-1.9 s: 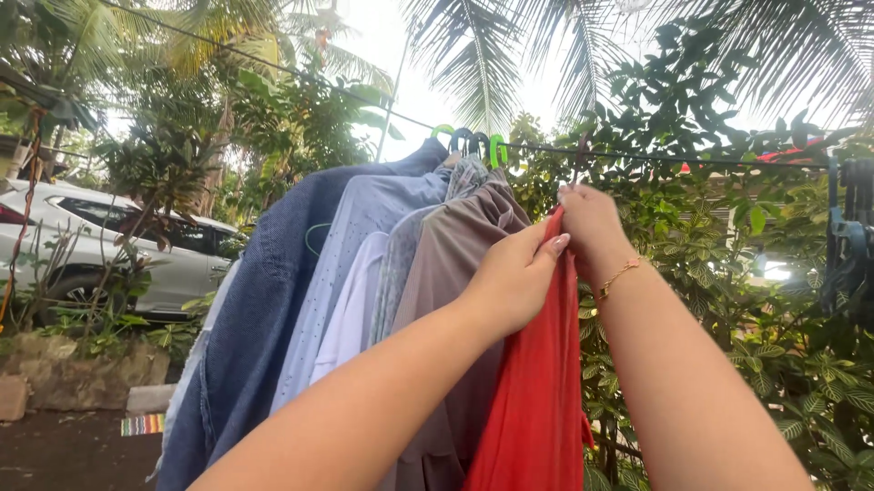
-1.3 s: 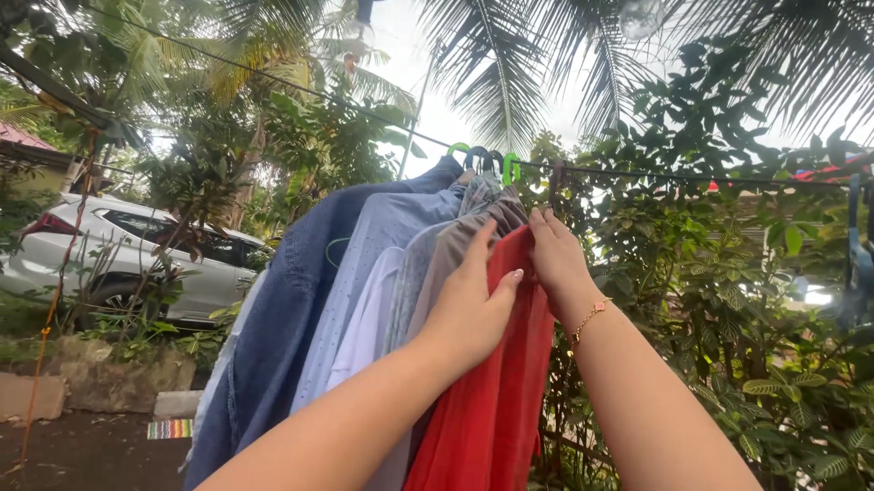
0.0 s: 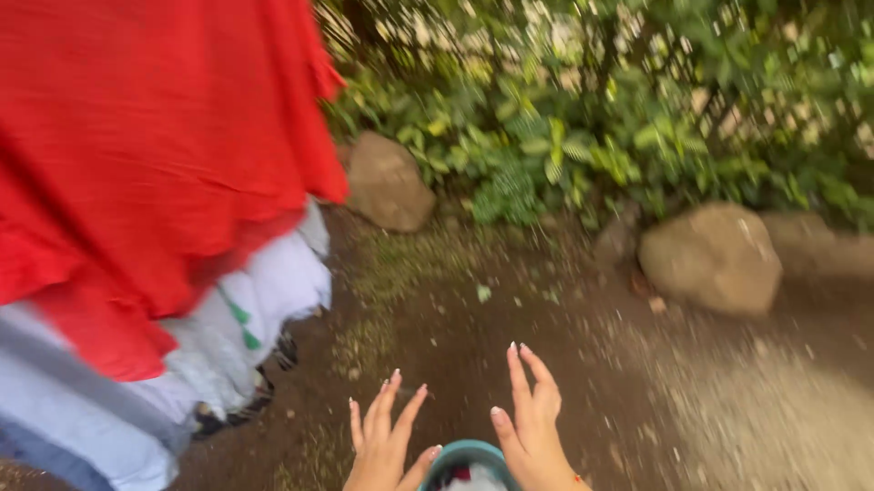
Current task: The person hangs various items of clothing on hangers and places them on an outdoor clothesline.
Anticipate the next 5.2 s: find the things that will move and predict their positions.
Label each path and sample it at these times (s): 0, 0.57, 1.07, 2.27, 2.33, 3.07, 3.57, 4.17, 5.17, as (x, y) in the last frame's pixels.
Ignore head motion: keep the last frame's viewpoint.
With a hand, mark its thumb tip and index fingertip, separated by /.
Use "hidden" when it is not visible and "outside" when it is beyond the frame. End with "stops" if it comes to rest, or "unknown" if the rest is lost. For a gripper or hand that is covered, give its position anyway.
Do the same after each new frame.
white garment with a rosette: (475, 481) (475, 481) (475, 481) (485, 480) (492, 486) (550, 459) (564, 420) (611, 418) (519, 420)
left hand: (438, 451)/(420, 391) outside/(446, 462) outside (482, 462)/(488, 463) (488, 458)/(491, 459) (482, 451)/(477, 405) (490, 367)/(503, 350) (540, 386)/(563, 365) (493, 257)/(533, 274)
right hand: (495, 410)/(514, 353) outside/(541, 480) outside outside outside (637, 421)/(632, 413) (689, 400)/(689, 350) (733, 350)/(757, 300) (641, 432)/(631, 419)

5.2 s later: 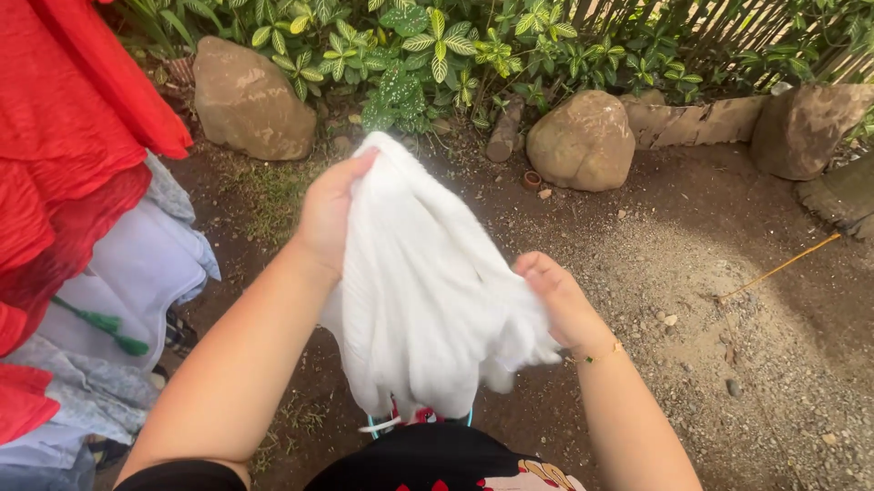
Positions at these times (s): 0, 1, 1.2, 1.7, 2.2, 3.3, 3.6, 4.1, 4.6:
white garment with a rosette: (423, 293) (439, 310) (459, 296) (478, 311) (488, 310) (507, 319) (530, 317) (526, 313) (488, 324)
left hand: (370, 154)/(410, 164) (445, 161)/(441, 177) (443, 183)/(420, 180) (426, 246)/(453, 269) (383, 261)/(395, 242) (456, 409)/(433, 372) (418, 383)/(407, 364) (390, 321)/(400, 307) (415, 343)/(421, 333)
right hand: (517, 276)/(509, 269) (465, 307)/(476, 274) (541, 261)/(524, 251) (557, 235)/(535, 229) (582, 229)/(560, 224) (627, 212)/(599, 207) (671, 219)/(635, 206) (718, 210)/(638, 237) (578, 241)/(547, 239)

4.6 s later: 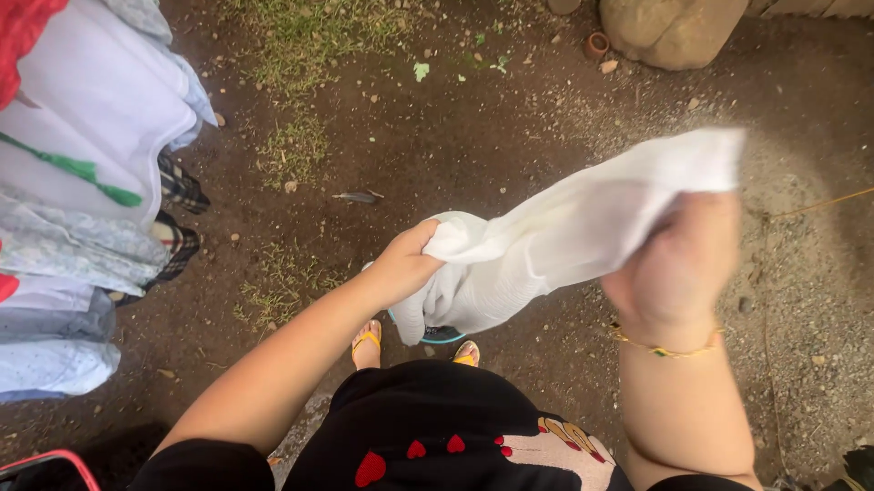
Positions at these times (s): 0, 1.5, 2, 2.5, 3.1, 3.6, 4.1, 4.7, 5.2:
white garment with a rosette: (546, 245) (479, 286) (491, 290) (469, 271) (470, 265) (491, 273) (525, 296) (488, 278) (490, 282)
left hand: (453, 248)/(460, 238) (429, 282)/(422, 298) (427, 277)/(433, 278) (387, 228)/(405, 230) (363, 222)/(381, 220) (455, 302)/(427, 211) (457, 325)/(471, 221) (473, 261)/(497, 271) (463, 290)/(474, 293)
right hand: (709, 167)/(665, 157) (518, 253)/(499, 243) (543, 257)/(527, 246) (540, 264)/(550, 244) (585, 249)/(593, 245) (549, 232)/(552, 219) (608, 271)/(616, 260) (569, 250)/(581, 238) (457, 265)/(450, 261)

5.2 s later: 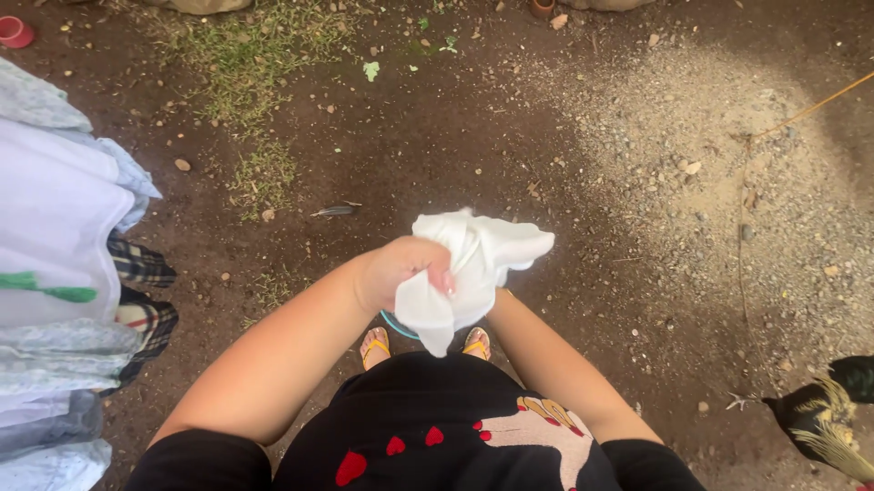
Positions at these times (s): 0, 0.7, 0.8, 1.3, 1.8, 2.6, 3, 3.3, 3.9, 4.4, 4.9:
white garment with a rosette: (467, 266) (463, 251) (464, 258) (487, 260) (513, 236) (487, 256) (524, 250) (512, 229) (475, 290) (476, 263) (513, 243)
left hand: (440, 281)/(451, 282) (417, 227)/(429, 234) (419, 235)/(420, 238) (411, 279)/(403, 274) (440, 248)/(453, 228) (443, 238)/(422, 237) (477, 253)/(466, 226) (439, 170)/(460, 164) (526, 247)/(556, 235) (466, 255)/(458, 249) (418, 287)/(397, 275)
right hand: (431, 254)/(424, 251) (469, 223)/(455, 217) (484, 224)/(471, 215) (537, 227)/(526, 210) (514, 232)/(513, 204) (524, 256)/(510, 227) (525, 275)/(508, 243) (543, 255)/(546, 230) (518, 245)/(542, 205) (506, 197)/(497, 197) (625, 221)/(621, 178)

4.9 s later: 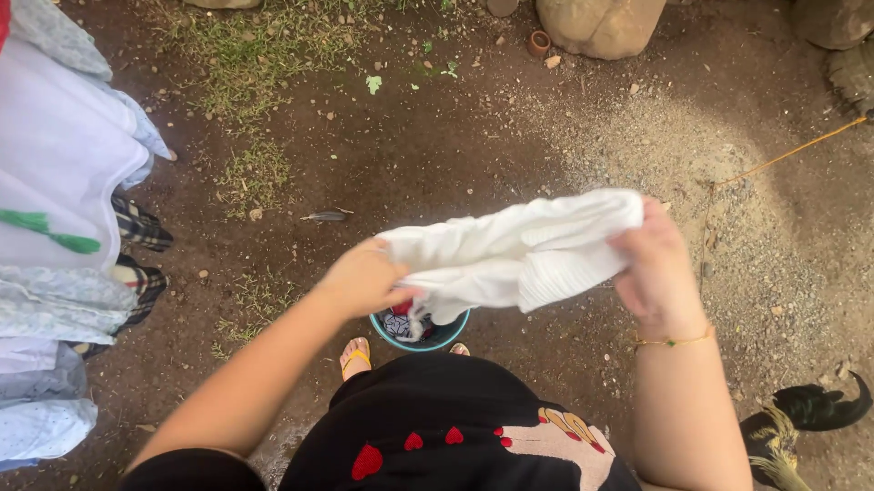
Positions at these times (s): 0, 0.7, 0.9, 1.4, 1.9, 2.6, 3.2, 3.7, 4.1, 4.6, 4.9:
white garment with a rosette: (512, 255) (467, 260) (460, 254) (468, 248) (478, 241) (483, 214) (510, 60) outside hidden hidden hidden
left hand: (415, 296)/(395, 284) (348, 253)/(364, 235) (330, 254)/(339, 220) (343, 224)/(366, 213) (360, 225)/(357, 207) (437, 60)/(450, 71) outside unknown
right hand: (620, 237)/(617, 198) (595, 218)/(584, 201) (576, 219)/(573, 209) (604, 214)/(602, 202) (621, 190)/(613, 183) (613, 148)/(621, 132) outside outside unknown

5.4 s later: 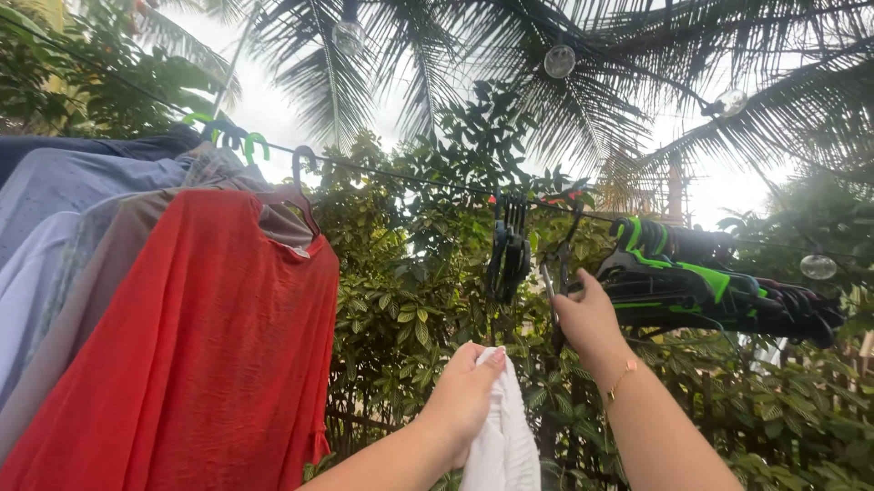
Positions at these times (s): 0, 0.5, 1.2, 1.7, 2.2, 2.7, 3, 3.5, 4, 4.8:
white garment with a rosette: (500, 436) outside outside outside outside outside outside outside outside outside
black plastic hanger: (560, 280) (592, 474) outside outside outside outside outside outside outside outside
left hand: (498, 352)/(504, 367) (486, 445)/(497, 459) outside outside outside outside outside outside outside outside
right hand: (554, 300)/(583, 268) outside outside outside outside outside outside outside outside outside

